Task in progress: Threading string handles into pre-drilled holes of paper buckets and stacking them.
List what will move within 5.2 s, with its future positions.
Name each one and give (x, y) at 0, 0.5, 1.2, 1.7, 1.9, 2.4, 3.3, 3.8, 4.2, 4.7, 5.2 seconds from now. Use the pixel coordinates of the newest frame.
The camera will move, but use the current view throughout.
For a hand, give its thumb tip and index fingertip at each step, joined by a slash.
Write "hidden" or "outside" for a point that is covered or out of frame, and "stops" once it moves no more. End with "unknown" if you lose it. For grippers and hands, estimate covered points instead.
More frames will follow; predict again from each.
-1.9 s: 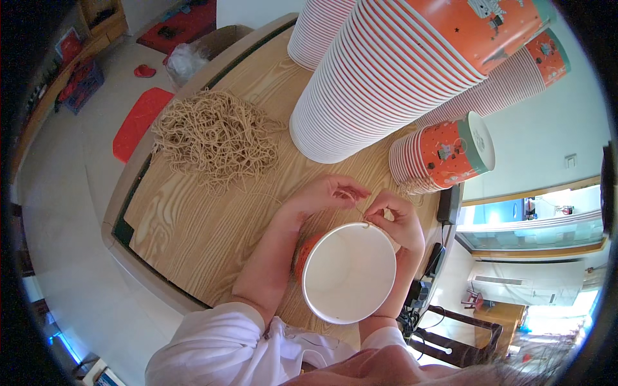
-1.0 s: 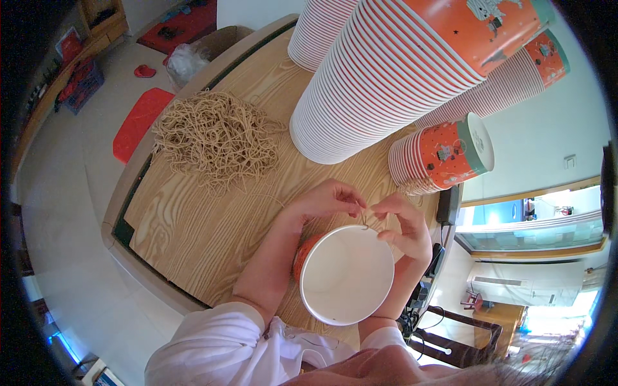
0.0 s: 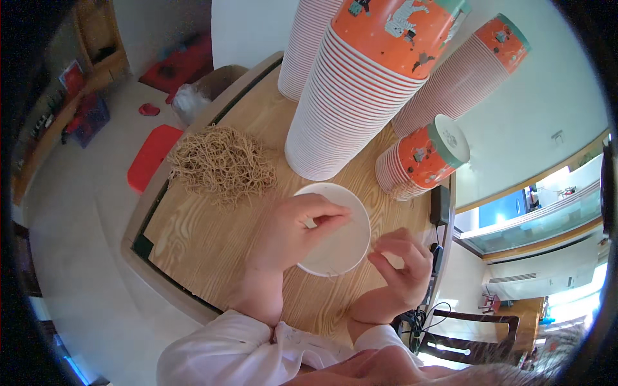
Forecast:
orange paper bucket with white inside: (326, 230) (326, 230) (326, 230) (326, 230) (326, 230) (326, 230) (314, 231) (316, 232) (318, 231) (320, 231) (338, 235)
piece of tan twine: (328, 241) (330, 254) (327, 248) (339, 245) (334, 258) (336, 258) (306, 263) (303, 262) (306, 259) (307, 261) (313, 274)
left hand: (344, 221)/(344, 209) (352, 228)/(355, 219) (344, 222)/(343, 212) (346, 224)/(346, 210) (356, 230)/(355, 219) (352, 226)/(349, 220) (321, 201)/(319, 197) (325, 196)/(322, 193) (325, 197)/(323, 191) (331, 198)/(327, 194) (346, 217)/(348, 211)
right hand: (363, 265)/(370, 247) (370, 230)/(375, 217) (373, 221)/(378, 213) (376, 219)/(379, 214) (365, 223)/(369, 216) (360, 218)/(365, 222) (353, 210)/(358, 202) (356, 211)/(360, 204) (358, 210)/(362, 203) (360, 213)/(364, 204) (375, 222)/(377, 207)

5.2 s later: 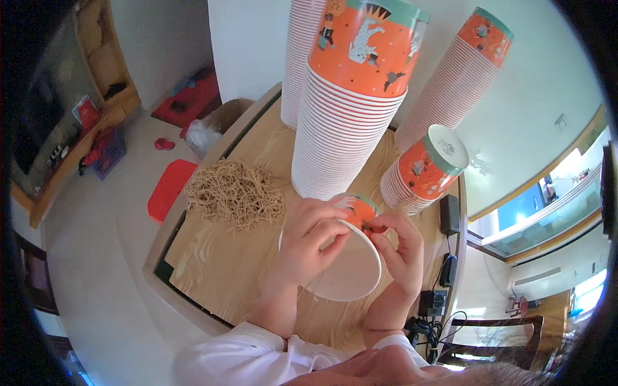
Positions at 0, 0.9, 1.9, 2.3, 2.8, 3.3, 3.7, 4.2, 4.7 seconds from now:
orange paper bucket with white inside: (336, 251) (330, 258) (347, 293) stops
piece of tan twine: (315, 287) (315, 278) (335, 278) (345, 282) stops
left hand: (344, 234)/(343, 229) (342, 232)/(341, 224) (343, 245)/(338, 241) (345, 241)/(346, 233) (344, 240)/(347, 242) stops
right hand: (371, 237)/(373, 224) (363, 218)/(364, 217) (360, 221)/(359, 221) (357, 223)/(356, 225) (352, 221)/(349, 215) (353, 236)/(348, 230) (363, 228)/(359, 214) (355, 232)/(352, 227) (358, 224)/(364, 229)

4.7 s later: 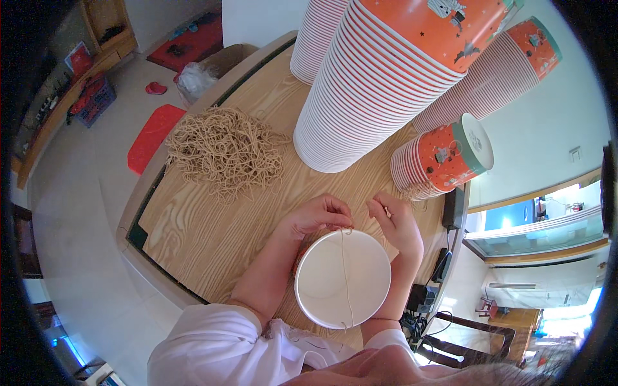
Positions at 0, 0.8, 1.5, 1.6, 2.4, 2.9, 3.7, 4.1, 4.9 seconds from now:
left hand: (348, 222)/(350, 223) (349, 221)/(353, 222) (338, 222)/(334, 214) (338, 226)/(337, 221) (343, 225)/(346, 225) (344, 223)/(349, 221) (350, 226)/(353, 224) (346, 210)/(345, 213) (339, 207)/(342, 215)
right hand: (369, 206)/(374, 212) (363, 212)/(366, 216) (361, 211)/(364, 207) (359, 210)/(363, 207) (358, 206)/(361, 205) (356, 205)/(360, 203) (356, 209)/(360, 212) (354, 213)/(354, 211) (359, 209)/(360, 208)

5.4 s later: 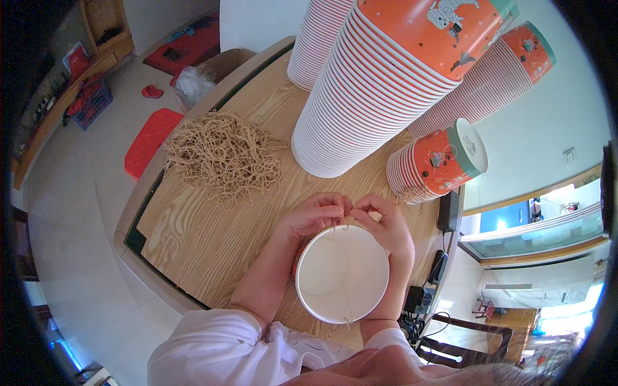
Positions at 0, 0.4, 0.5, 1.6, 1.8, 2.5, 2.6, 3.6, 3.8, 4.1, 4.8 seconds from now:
left hand: (338, 210)/(339, 214) (341, 220)/(340, 215) (341, 220)/(340, 216) (342, 213)/(356, 211) (344, 213)/(355, 213) (348, 220)/(354, 215) (348, 220)/(354, 215) (345, 210)/(351, 211) (344, 212)/(352, 212) (343, 214)/(353, 212) (348, 219)/(352, 214)

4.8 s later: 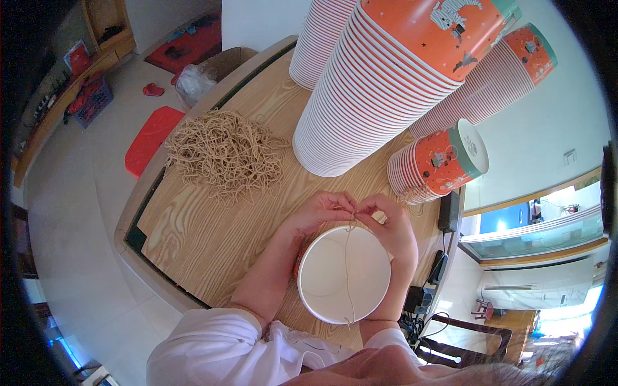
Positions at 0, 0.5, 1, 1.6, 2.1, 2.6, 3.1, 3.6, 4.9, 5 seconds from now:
left hand: (348, 218)/(353, 214) (348, 215)/(349, 212) (344, 207)/(346, 205) (338, 196)/(341, 195) (342, 204)/(344, 202) (348, 210)/(350, 206) (347, 216)/(353, 212) (345, 209)/(349, 206) (351, 219)/(350, 215) (352, 219)/(351, 215)
right hand: (359, 218)/(360, 209) (358, 215)/(358, 205) (363, 215)/(363, 208) (347, 239)/(341, 223) (361, 215)/(361, 208) (362, 214)/(361, 205) (362, 215)/(360, 206) (361, 213)/(359, 201) (361, 210)/(362, 203) (363, 209)/(364, 203)

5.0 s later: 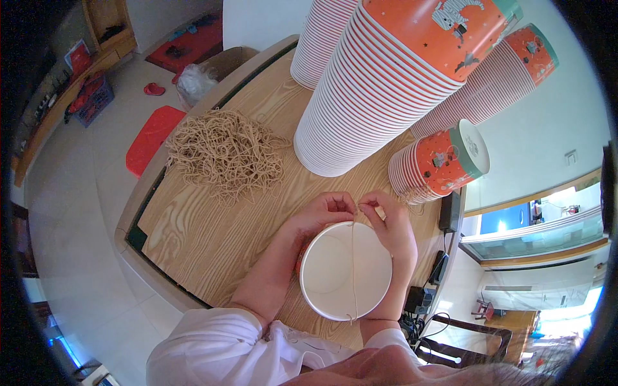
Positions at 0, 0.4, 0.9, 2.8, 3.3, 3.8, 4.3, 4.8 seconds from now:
orange paper bucket with white inside: (345, 271) (345, 271) (345, 271) (335, 290) (334, 289) (332, 290) (336, 289) (338, 286)
piece of tan twine: (352, 264) (354, 264) (353, 264) (334, 280) (336, 281) (328, 281) (350, 276) (355, 272)
left hand: (353, 219)/(352, 215) (353, 218)/(356, 214) (354, 219)/(356, 215) (324, 239)/(339, 223) (328, 226)/(332, 217) (341, 228)/(348, 224) (346, 235)/(352, 229) (348, 232)/(353, 227)
right hand: (364, 209)/(365, 203) (363, 209)/(364, 203) (364, 208)/(364, 202) (349, 251)/(348, 229) (353, 252)/(349, 237) (335, 246)/(336, 236) (349, 230)/(351, 224) (355, 226)/(353, 219)

